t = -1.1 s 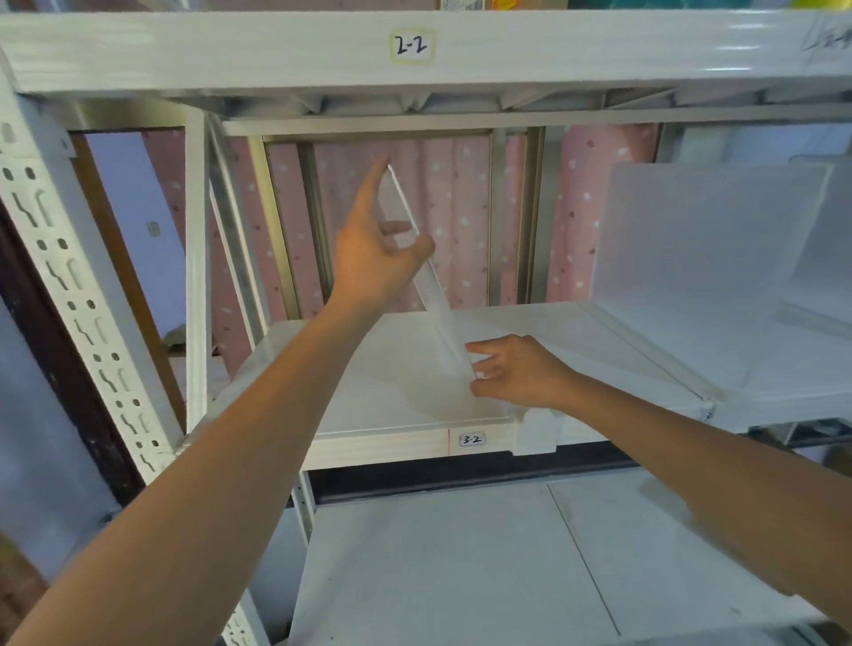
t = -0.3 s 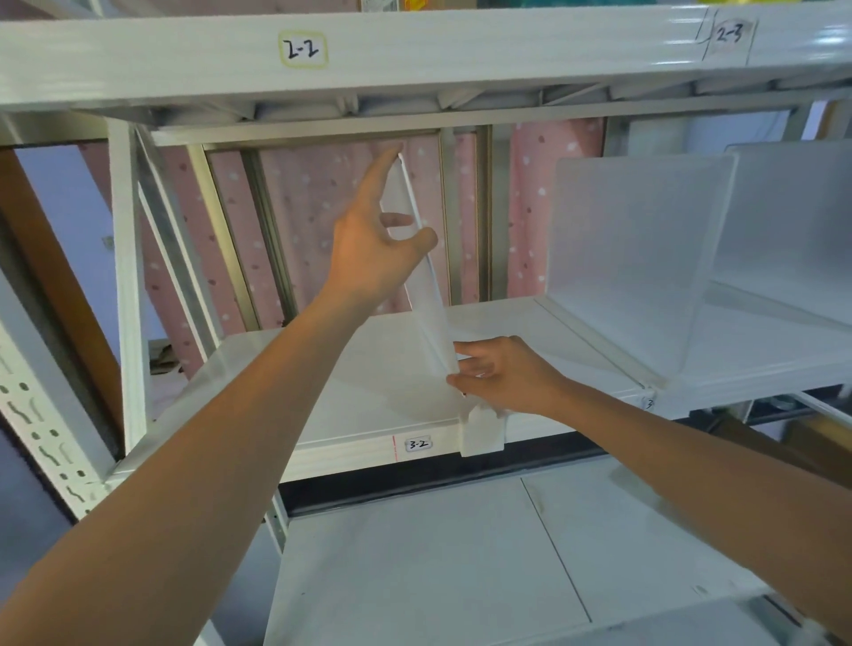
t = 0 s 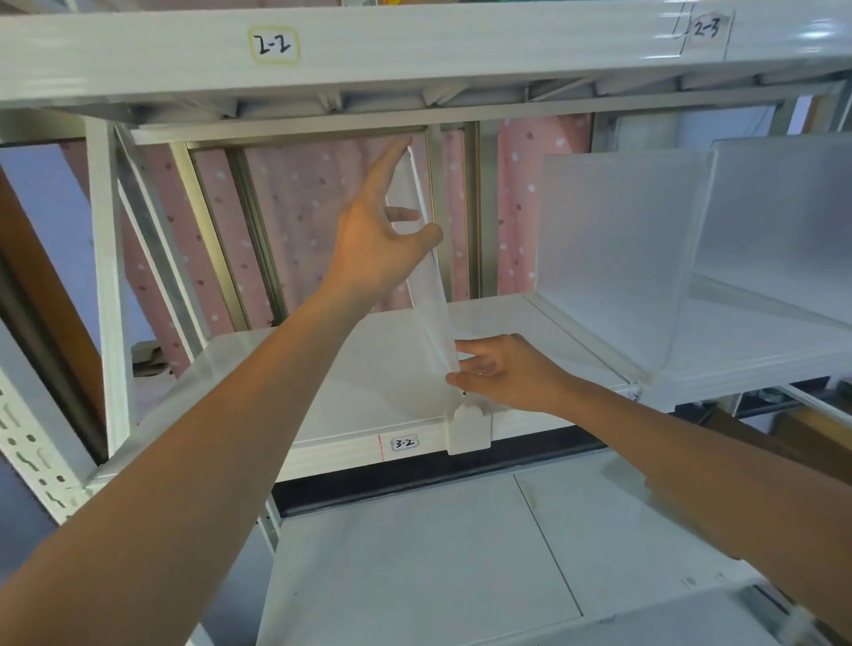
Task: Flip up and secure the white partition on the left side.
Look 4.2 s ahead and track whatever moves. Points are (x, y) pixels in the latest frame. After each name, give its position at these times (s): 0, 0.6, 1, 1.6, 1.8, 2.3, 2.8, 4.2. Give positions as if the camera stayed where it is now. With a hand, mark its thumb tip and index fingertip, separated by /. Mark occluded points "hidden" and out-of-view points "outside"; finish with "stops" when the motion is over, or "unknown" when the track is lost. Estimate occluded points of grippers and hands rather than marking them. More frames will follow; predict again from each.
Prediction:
translucent white partition panel: (427, 273) (438, 275) (442, 277) (448, 275) (446, 276) (454, 287) (452, 292) (442, 277)
left hand: (438, 226)/(404, 136) (452, 233)/(423, 139) (461, 233)/(434, 141) (467, 239)/(451, 142) (465, 240)/(447, 146) (484, 262)/(468, 171) (487, 263)/(463, 167) (451, 429)/(440, 411)
right hand: (446, 379)/(441, 346) (452, 387)/(446, 350) (456, 387)/(445, 355) (462, 389)/(452, 365) (462, 388)/(452, 364) (460, 397)/(453, 370) (459, 396)/(447, 370) (485, 436)/(485, 400)

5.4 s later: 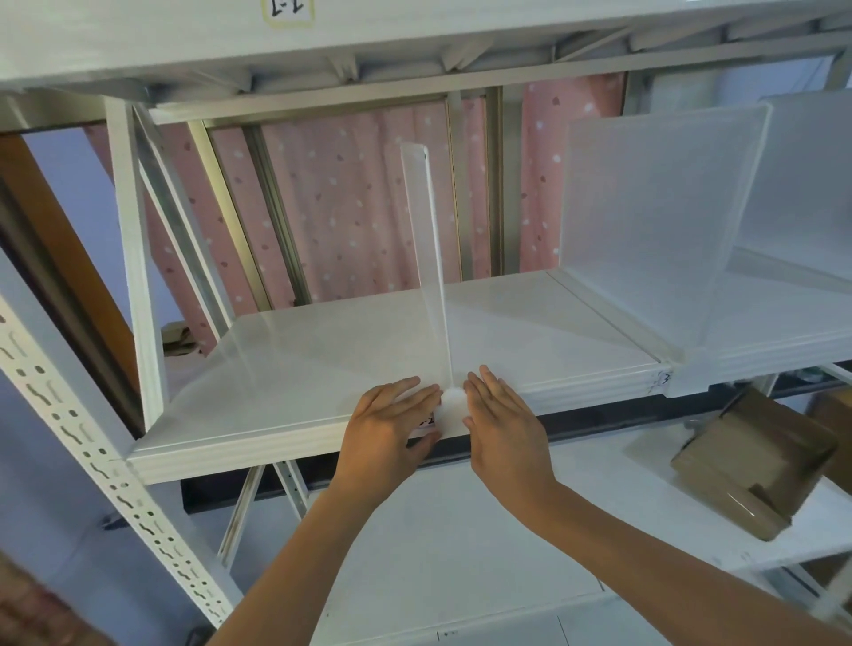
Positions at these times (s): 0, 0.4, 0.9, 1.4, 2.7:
translucent white partition panel: (430, 260) (422, 262) (416, 265) (405, 266) (375, 270)
left hand: (436, 434)/(434, 393) (427, 437)/(423, 395) (422, 436)/(416, 395) (411, 434)/(406, 398) (383, 443)/(376, 406)
right hand: (478, 425)/(475, 384) (468, 432)/(466, 388) (460, 436)/(460, 389) (450, 439)/(448, 392) (422, 439)/(420, 395)

